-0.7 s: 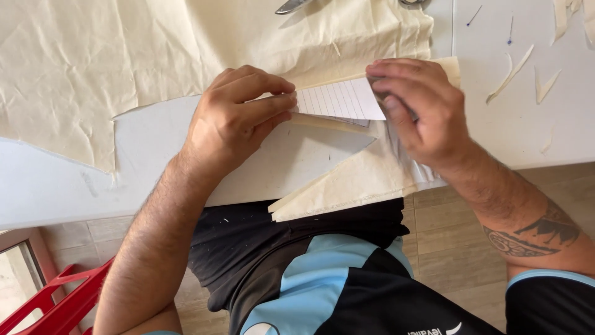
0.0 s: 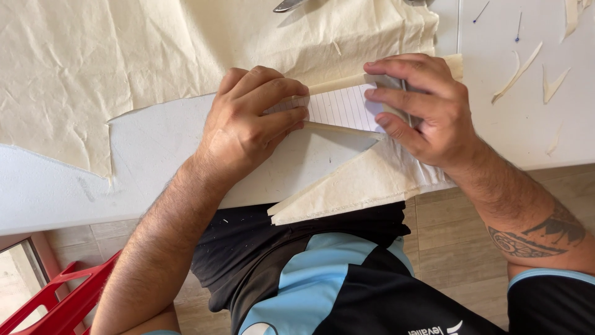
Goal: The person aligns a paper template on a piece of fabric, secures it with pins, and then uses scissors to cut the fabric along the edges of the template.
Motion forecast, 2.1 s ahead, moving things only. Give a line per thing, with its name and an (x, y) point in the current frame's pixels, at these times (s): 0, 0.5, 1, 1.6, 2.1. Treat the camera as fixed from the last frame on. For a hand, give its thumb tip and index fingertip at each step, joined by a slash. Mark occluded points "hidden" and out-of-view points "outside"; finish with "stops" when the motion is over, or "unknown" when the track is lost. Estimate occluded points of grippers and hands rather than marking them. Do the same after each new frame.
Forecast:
left hand: (305, 103)/(299, 117) (300, 107)/(292, 120) (271, 94)/(264, 93) (264, 101)/(268, 104) (315, 117)/(314, 109)
right hand: (378, 110)/(369, 94) (359, 117)/(365, 106) stops

